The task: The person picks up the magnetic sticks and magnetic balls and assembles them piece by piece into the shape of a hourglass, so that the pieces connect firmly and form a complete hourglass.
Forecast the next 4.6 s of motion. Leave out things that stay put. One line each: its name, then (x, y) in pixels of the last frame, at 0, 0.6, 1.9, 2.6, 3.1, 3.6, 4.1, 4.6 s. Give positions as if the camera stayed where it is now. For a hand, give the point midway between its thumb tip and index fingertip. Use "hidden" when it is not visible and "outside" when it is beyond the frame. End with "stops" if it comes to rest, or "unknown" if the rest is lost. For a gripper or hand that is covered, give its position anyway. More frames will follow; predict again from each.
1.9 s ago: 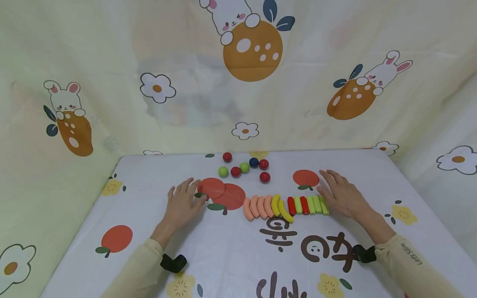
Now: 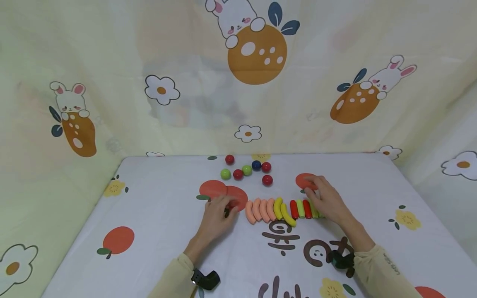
pink curved magnetic stick: (250, 213) (250, 213) (247, 211) (236, 209) (224, 208) (225, 209) (227, 212) (227, 213)
left hand: (245, 203) (252, 203) (256, 203) (247, 204) (234, 203) stops
right hand: (310, 184) (304, 187) (301, 191) (303, 192) (300, 192) (294, 187) (281, 180) (274, 178)

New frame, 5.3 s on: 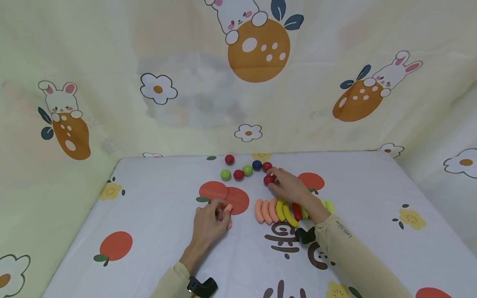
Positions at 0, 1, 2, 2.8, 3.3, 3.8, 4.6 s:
red magnetic ball: (269, 180) (260, 184) (239, 199) (234, 206) (233, 207) (231, 207) (227, 204)
right hand: (274, 180) (266, 182) (246, 198) (241, 204) (248, 202) (269, 199) (263, 210)

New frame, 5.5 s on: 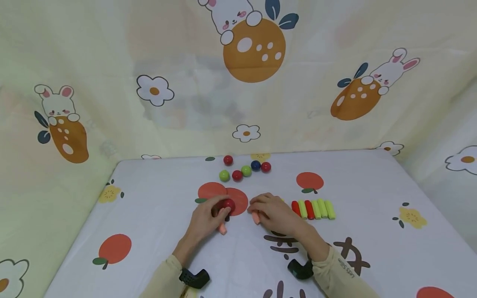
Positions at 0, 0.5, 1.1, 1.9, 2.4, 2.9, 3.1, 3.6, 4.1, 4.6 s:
pink curved magnetic stick: (256, 217) (254, 215) (251, 214) (245, 208) (242, 203) (239, 202) stops
right hand: (259, 213) (260, 210) (258, 209) (253, 206) (251, 202) (247, 201) stops

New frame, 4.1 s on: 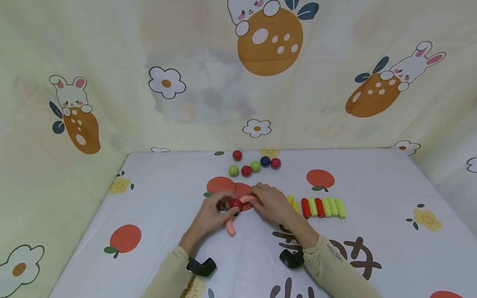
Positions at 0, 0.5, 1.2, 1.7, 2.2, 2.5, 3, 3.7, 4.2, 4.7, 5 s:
pink curved magnetic stick: (230, 227) (231, 228) (235, 228) stops
red magnetic ball: (276, 163) (276, 163) (276, 163) (276, 163) (276, 163) (276, 163) (275, 164) (277, 166) (278, 170) (276, 177) (272, 181)
right hand: (255, 198) (254, 196) (255, 194) (262, 190) (276, 177) (284, 168) (281, 165) (283, 167) (283, 169) (282, 174) (277, 180)

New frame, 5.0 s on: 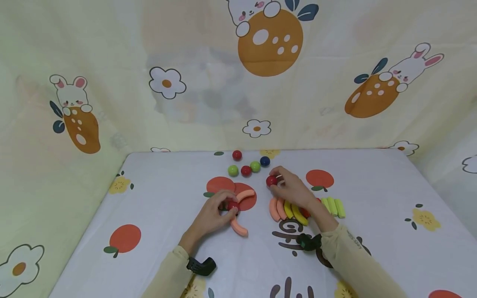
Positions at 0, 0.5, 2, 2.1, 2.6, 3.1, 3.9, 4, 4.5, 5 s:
red magnetic ball: (271, 181) (268, 188) (260, 196) stops
right hand: (277, 180) (272, 186) (264, 195) (264, 195) (264, 198) (270, 195) (275, 205) stops

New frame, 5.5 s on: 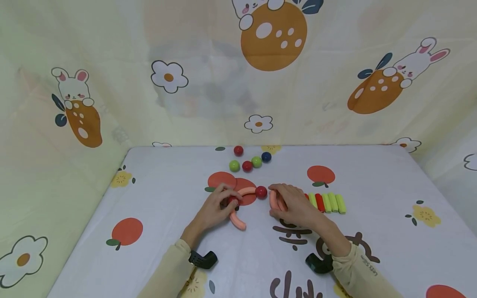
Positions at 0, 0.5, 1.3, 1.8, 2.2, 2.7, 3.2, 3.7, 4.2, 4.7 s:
pink curved magnetic stick: (273, 200) (272, 197) (273, 199) (273, 201) (271, 203) (270, 206) (269, 207) (268, 209) stops
left hand: (247, 199) (247, 200) (248, 199) (248, 199) (247, 199) (247, 199) (247, 199) (248, 200) (249, 211) (248, 222)
right hand: (276, 199) (275, 195) (277, 192) (279, 192) (278, 197) (278, 201) (276, 198) (274, 201) (272, 208) (271, 218)

